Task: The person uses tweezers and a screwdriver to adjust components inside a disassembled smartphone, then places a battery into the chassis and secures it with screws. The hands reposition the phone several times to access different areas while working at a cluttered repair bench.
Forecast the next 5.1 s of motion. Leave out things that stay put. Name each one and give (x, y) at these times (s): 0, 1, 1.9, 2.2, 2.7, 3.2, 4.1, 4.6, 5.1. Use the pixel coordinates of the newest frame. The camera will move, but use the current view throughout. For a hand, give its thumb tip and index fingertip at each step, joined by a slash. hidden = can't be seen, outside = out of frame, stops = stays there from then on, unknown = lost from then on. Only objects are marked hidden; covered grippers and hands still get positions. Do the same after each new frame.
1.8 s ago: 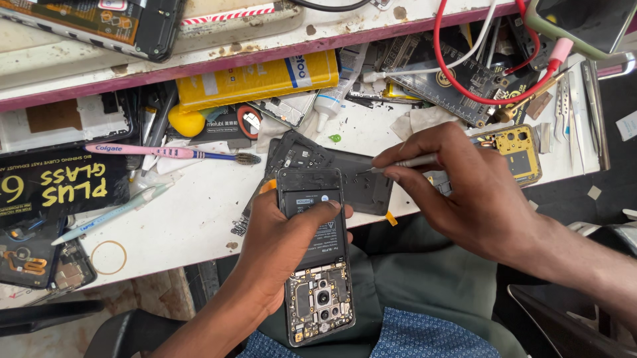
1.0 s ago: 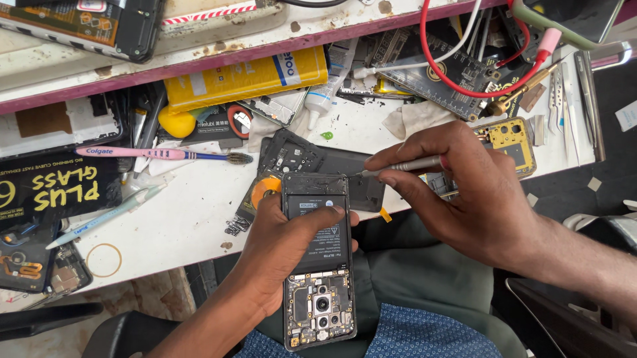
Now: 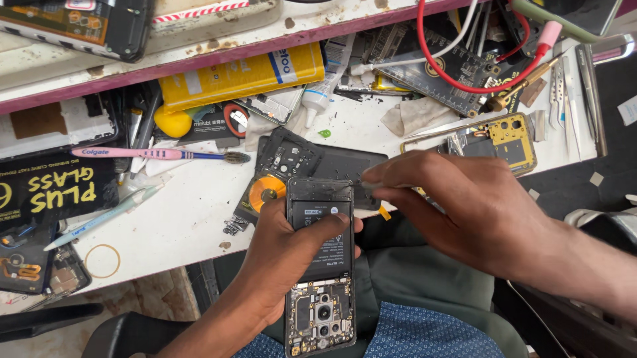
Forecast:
opened black smartphone: (320, 266) (318, 289) (298, 268) (298, 267) (315, 278) (325, 287) stops
silver precision screwdriver with red cap: (392, 169) (378, 176) (366, 155) (365, 149) (376, 143) (365, 158) (369, 165) stops
left hand: (346, 218)/(351, 210) (343, 237)/(345, 241) (315, 219)/(323, 208) (312, 215)/(318, 209) (337, 231)/(341, 223) (354, 252)/(358, 233) (356, 255)/(362, 242) stops
right hand: (385, 201)/(385, 173) (373, 202)/(384, 168) (354, 178)/(359, 152) (357, 170)/(365, 143) (368, 154)/(387, 121) (359, 169)/(374, 138) (364, 178)/(376, 147) stops

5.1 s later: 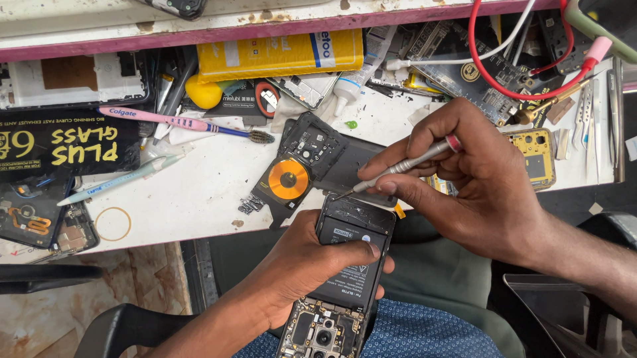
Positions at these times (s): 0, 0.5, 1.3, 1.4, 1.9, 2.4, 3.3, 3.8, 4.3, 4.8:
opened black smartphone: (338, 282) (338, 283) (343, 292) (347, 291) (353, 296) (362, 297) (361, 299) (358, 294) (349, 283) (349, 277)
silver precision screwdriver with red cap: (403, 166) (405, 163) (383, 209) (386, 212) (409, 217) (412, 214) (449, 179) (407, 171) (423, 151) (426, 171)
left hand: (375, 252)/(379, 241) (375, 254)/(376, 243) (381, 263)/(385, 244) (380, 267)/(382, 256) (393, 276)/(402, 260) (403, 281)/(406, 269) (398, 280)/(397, 271) (396, 275)/(392, 262) (385, 252)/(389, 242) (387, 245)/(388, 240)
right hand: (396, 180)/(415, 150) (400, 174)/(418, 147) (377, 236)/(387, 193) (392, 240)/(389, 176) (402, 252)/(407, 200) (444, 257)/(459, 216) (432, 191)/(459, 168) (396, 184)/(408, 165) (421, 156)/(443, 138) (424, 175)/(445, 155)

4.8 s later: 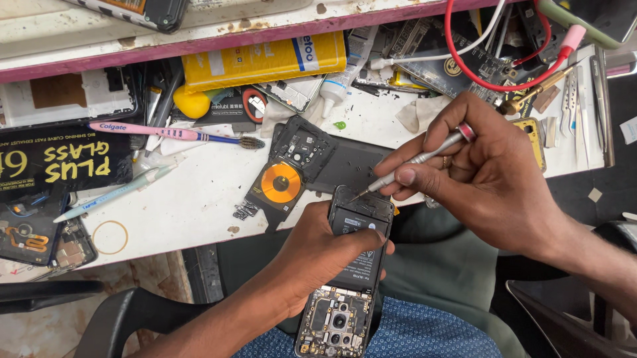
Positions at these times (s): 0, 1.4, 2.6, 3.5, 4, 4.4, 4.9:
opened black smartphone: (347, 271) (346, 272) (348, 274) (347, 280) (347, 286) (353, 288) (342, 272)
silver precision screwdriver with red cap: (415, 161) (409, 163) (411, 166) (384, 216) (394, 207) (401, 215) (493, 172)
left hand: (383, 237)/(384, 233) (379, 239)/(381, 232) (383, 241)/(384, 233) (381, 250)/(385, 241) (387, 255)/(391, 244) (385, 262)/(385, 254) (370, 208)/(375, 222)
right hand: (414, 165)/(433, 144) (409, 169)/(426, 146) (411, 170)/(430, 149) (407, 244)/(389, 203) (387, 245)/(404, 189) (400, 238)/(393, 201) (500, 129)/(490, 101)

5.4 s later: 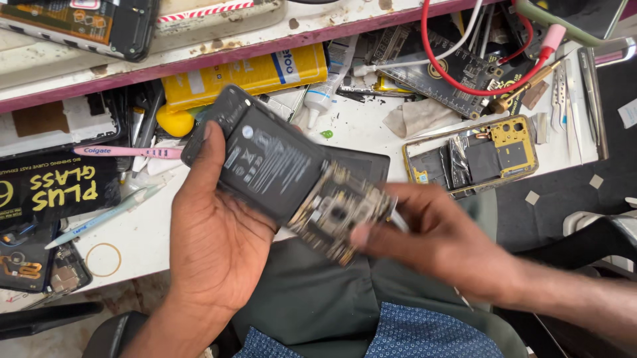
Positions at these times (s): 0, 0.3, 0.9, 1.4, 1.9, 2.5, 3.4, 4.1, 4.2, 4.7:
opened black smartphone: (287, 177) (336, 156) (325, 273) (303, 236) (302, 231) (328, 286) (347, 218) (375, 227) stops
silver precision screwdriver with red cap: (423, 244) (459, 189) (390, 144) hidden hidden (372, 137) (459, 143) (477, 162) (477, 162) (478, 172)
black inner cover with copper charging coil: (274, 179) (274, 179) (274, 179) (270, 175) (267, 175) (256, 161) (360, 209) (378, 217) (378, 217) (378, 223)
left hand: (200, 131)/(240, 117) (200, 134)/(255, 146) (329, 311)/(316, 291) (300, 270)/(279, 251) (303, 259)/(285, 231) (321, 324)/(295, 300) (340, 198)/(366, 211) (376, 220)/(378, 235) (373, 217)/(376, 240) (352, 193)/(365, 249)
right hand: (376, 207)/(376, 212) (422, 125)/(419, 135) (350, 154)/(351, 150) (314, 176)/(326, 138) (316, 170)/(318, 142) (320, 148)/(323, 133) (403, 158)/(397, 142) (415, 168)/(420, 157) (414, 171)/(422, 159) (410, 182)/(422, 165)

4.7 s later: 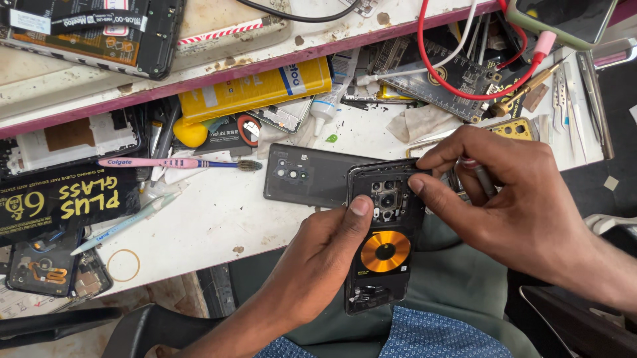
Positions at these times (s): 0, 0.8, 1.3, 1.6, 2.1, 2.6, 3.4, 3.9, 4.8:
opened black smartphone: (382, 237) (383, 244) (380, 244) (378, 243) (375, 247) (367, 262) (373, 277) (360, 274) (369, 243)
silver precision screwdriver with red cap: (484, 179) (466, 177) (464, 184) (463, 194) (452, 193) (437, 202) (435, 217) (433, 228) (441, 199)
black inner cover with copper charging coil: (386, 230) (385, 232) (382, 236) (379, 239) (377, 245) (369, 257) (373, 267) (359, 264) (370, 227)
left hand: (361, 200)/(374, 254) (355, 198)/(388, 237) (349, 190)/(370, 212) (343, 199)/(363, 215) (344, 215)/(353, 215) (345, 217)/(347, 236) (347, 215)/(345, 244) (324, 201)/(326, 235) (334, 216)/(352, 210)
right hand: (418, 188)/(429, 172) (417, 187)/(416, 183) (416, 202)/(407, 187) (418, 219)/(401, 215) (413, 207)/(389, 217) (398, 217)/(381, 227) (394, 202)/(429, 227) (399, 249)/(373, 242) (409, 213)/(387, 211)

